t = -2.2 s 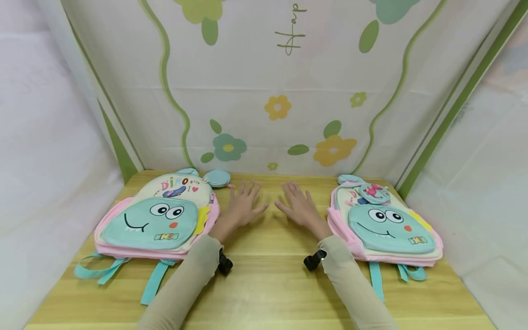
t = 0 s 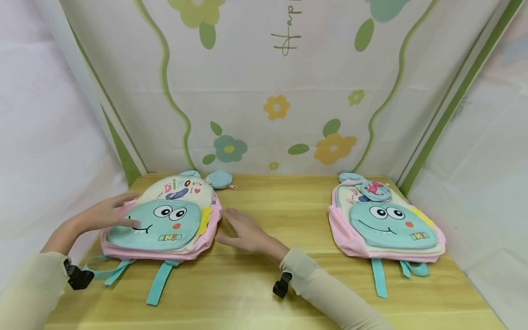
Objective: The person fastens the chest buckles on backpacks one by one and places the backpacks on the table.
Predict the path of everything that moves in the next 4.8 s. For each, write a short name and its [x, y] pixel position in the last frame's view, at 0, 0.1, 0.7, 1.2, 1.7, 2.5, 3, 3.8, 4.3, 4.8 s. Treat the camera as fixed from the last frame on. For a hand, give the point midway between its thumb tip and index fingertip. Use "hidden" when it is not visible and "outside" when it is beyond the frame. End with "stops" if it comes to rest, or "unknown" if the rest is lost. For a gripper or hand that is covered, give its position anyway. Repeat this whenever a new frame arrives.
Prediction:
pink and teal dinosaur backpack: [164, 218] [164, 218] [165, 218] [165, 217] [174, 218] [198, 218] [214, 217] [235, 216] stops
left hand: [137, 209] [135, 211] [125, 218] [126, 219] [136, 220] [158, 221] [177, 220] [202, 217] stops
right hand: [217, 224] [215, 226] [213, 229] [212, 229] [221, 230] [244, 230] [262, 231] [283, 230] [282, 229] [282, 225]

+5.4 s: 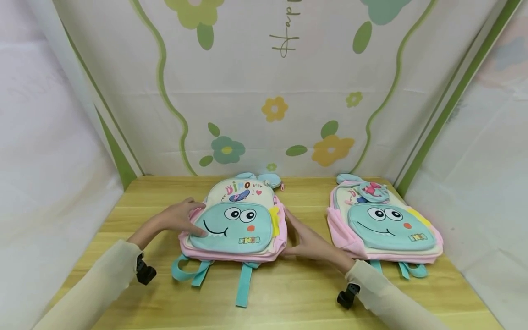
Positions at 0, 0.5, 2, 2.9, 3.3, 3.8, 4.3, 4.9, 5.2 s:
pink and teal dinosaur backpack: [236, 220] [236, 215] [248, 202] [248, 196] [240, 195] [236, 196] [231, 196] [228, 195] [223, 195]
left hand: [204, 222] [204, 222] [220, 223] [228, 222] [223, 222] [202, 201] [205, 165] [209, 167] [201, 169]
right hand: [281, 230] [281, 215] [259, 178] [243, 169] [233, 169] [224, 171] [217, 172] [217, 176] [215, 185]

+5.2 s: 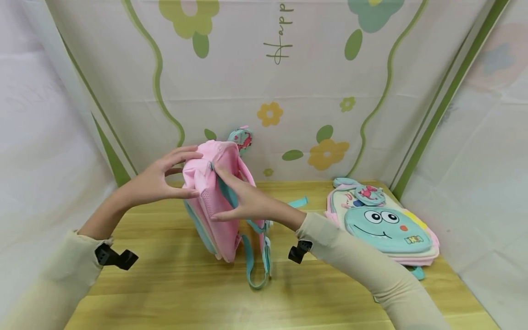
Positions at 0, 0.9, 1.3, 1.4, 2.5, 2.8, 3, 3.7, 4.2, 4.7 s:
pink and teal dinosaur backpack: [219, 200] [209, 199] [205, 199] [204, 198] [194, 200] [191, 200] [189, 202] [193, 207] [204, 210] [214, 213]
left hand: [196, 174] [185, 183] [182, 183] [181, 184] [160, 187] [155, 190] [153, 192] [154, 203] [166, 208] [174, 218]
right hand: [210, 191] [213, 216] [219, 219] [222, 221] [228, 235] [225, 236] [225, 236] [230, 237] [236, 239] [246, 238]

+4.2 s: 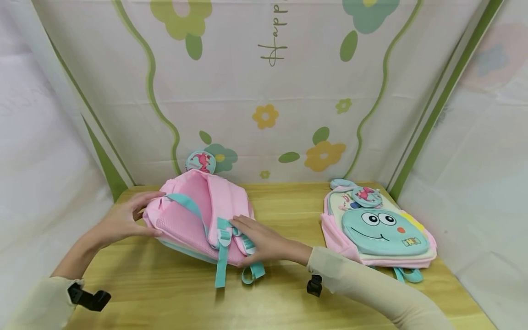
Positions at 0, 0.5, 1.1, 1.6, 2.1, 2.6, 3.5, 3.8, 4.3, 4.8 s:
pink and teal dinosaur backpack: [199, 214] [209, 217] [226, 218] [234, 219] stops
left hand: [159, 213] [168, 223] [182, 231] [189, 235] [191, 234] [208, 219] [254, 221] [254, 225] [254, 231] [249, 234]
right hand: [232, 244] [242, 243] [254, 242] [261, 242] stops

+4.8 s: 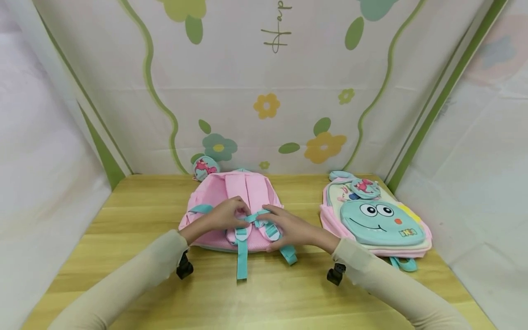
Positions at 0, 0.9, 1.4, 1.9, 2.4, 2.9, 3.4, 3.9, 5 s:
left hand: [249, 224] [242, 223] [238, 223] [241, 225] [243, 222] [240, 220] [236, 222] [239, 222] [229, 220]
right hand: [261, 236] [260, 237] [261, 234] [259, 229] [259, 225] [259, 224] [259, 224] [260, 223] [263, 222]

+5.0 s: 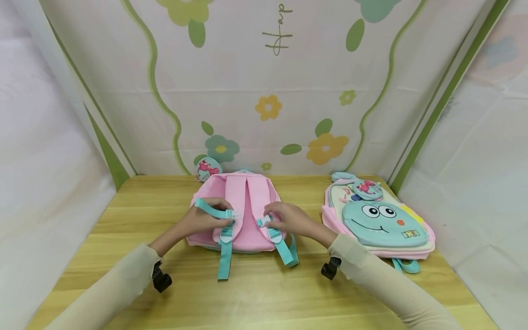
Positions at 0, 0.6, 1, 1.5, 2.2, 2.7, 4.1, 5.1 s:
right hand: [265, 223] [257, 221] [251, 225] [251, 225] [250, 230] [253, 228] [253, 221] [250, 216]

